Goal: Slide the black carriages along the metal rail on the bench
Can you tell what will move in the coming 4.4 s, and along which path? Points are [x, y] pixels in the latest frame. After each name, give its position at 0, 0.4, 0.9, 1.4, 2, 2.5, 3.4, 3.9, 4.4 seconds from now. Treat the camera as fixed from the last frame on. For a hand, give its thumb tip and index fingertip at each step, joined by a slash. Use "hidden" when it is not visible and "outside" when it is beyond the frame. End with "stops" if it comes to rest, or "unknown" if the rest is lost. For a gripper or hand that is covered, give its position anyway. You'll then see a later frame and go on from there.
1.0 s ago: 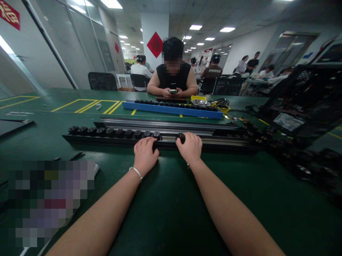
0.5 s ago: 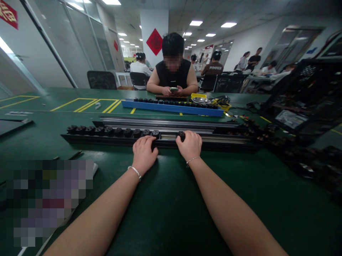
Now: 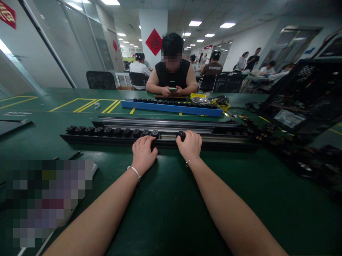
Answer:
black carriage block: [182, 135] [184, 135] [186, 135] [189, 135] [191, 135] [193, 136] [195, 136] [198, 136] [201, 137]
right hand: [180, 136]/[182, 136] [182, 136]/[184, 135] [185, 137]/[187, 136] [187, 136]/[189, 136] [189, 137]/[191, 136] [189, 137]/[192, 136] [193, 137]/[195, 136] [195, 137]/[197, 136] [197, 137]/[199, 137]

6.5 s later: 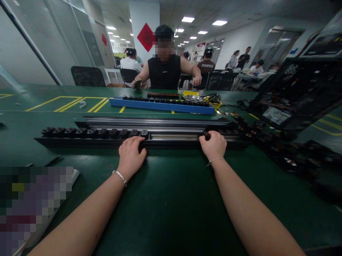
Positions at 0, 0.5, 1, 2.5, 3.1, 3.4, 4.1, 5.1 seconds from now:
black carriage block: [207, 136] [211, 135] [212, 136] [231, 136] [236, 137] [238, 137] [241, 138] [248, 139]
right hand: [204, 137]/[206, 136] [207, 137]/[209, 135] [209, 137]/[211, 135] [227, 137]/[229, 136] [232, 138]/[235, 135] [234, 138]/[238, 135] [235, 138]/[240, 136] [242, 139]/[246, 137]

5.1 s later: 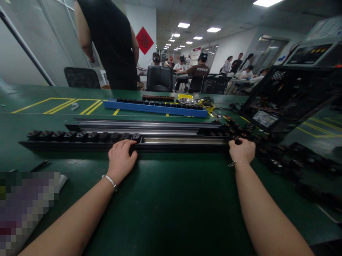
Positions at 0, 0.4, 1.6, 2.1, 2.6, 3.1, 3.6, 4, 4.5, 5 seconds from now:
black carriage block: [238, 142] [239, 142] [244, 143] [246, 145] [248, 147] hidden hidden hidden hidden hidden

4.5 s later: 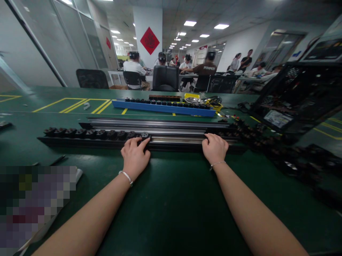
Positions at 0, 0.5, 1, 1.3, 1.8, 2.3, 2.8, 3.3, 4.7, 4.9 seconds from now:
black carriage block: [145, 136] [147, 136] [150, 136] [150, 136] [149, 136] [154, 137] [157, 137] stops
left hand: [146, 150]/[149, 139] [146, 150]/[149, 140] [147, 150]/[150, 141] [147, 150]/[150, 141] [147, 150]/[150, 141] [150, 151]/[151, 142] [152, 153]/[154, 141] stops
right hand: [207, 140]/[204, 135] [207, 140]/[203, 136] [207, 140]/[203, 136] [207, 140]/[203, 136] [207, 140]/[203, 136] [207, 140]/[203, 136] [207, 140]/[203, 136] [194, 141]/[190, 136] [158, 140]/[160, 133] [157, 139]/[159, 135]

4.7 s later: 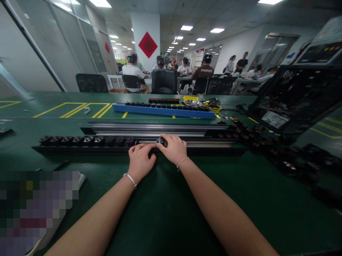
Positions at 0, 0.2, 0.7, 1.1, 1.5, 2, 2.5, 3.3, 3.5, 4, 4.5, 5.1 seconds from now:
black carriage block: [160, 141] [161, 141] [163, 141] [169, 141] [173, 141] [179, 142] [180, 143] [187, 142] [188, 142] [193, 141] [197, 142] [203, 143]
right hand: [159, 144]/[161, 137] [158, 142]/[160, 138] [160, 142]/[163, 140] [166, 142]/[168, 141] [170, 142]/[171, 142] [176, 142]/[177, 141] [176, 143]/[178, 142] [184, 142]/[186, 142] [185, 142]/[187, 142] [190, 142]/[191, 143] [193, 142]/[195, 142] [198, 143]/[200, 141]

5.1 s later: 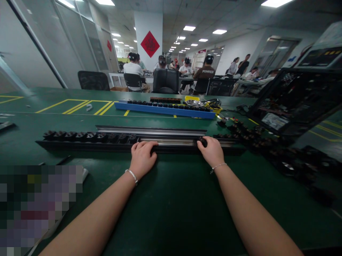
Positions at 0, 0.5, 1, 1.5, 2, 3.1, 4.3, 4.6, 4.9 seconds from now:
black carriage block: [204, 142] [207, 142] [210, 142] [212, 142] [214, 142] [219, 142] [225, 142] [227, 142] [228, 142]
right hand: [199, 142]/[200, 140] [202, 142]/[203, 139] [205, 142]/[206, 140] [208, 142]/[209, 141] [210, 142]/[210, 142] [216, 143]/[216, 144] [221, 142]/[223, 142] [222, 143]/[224, 143] [224, 143]/[226, 143]

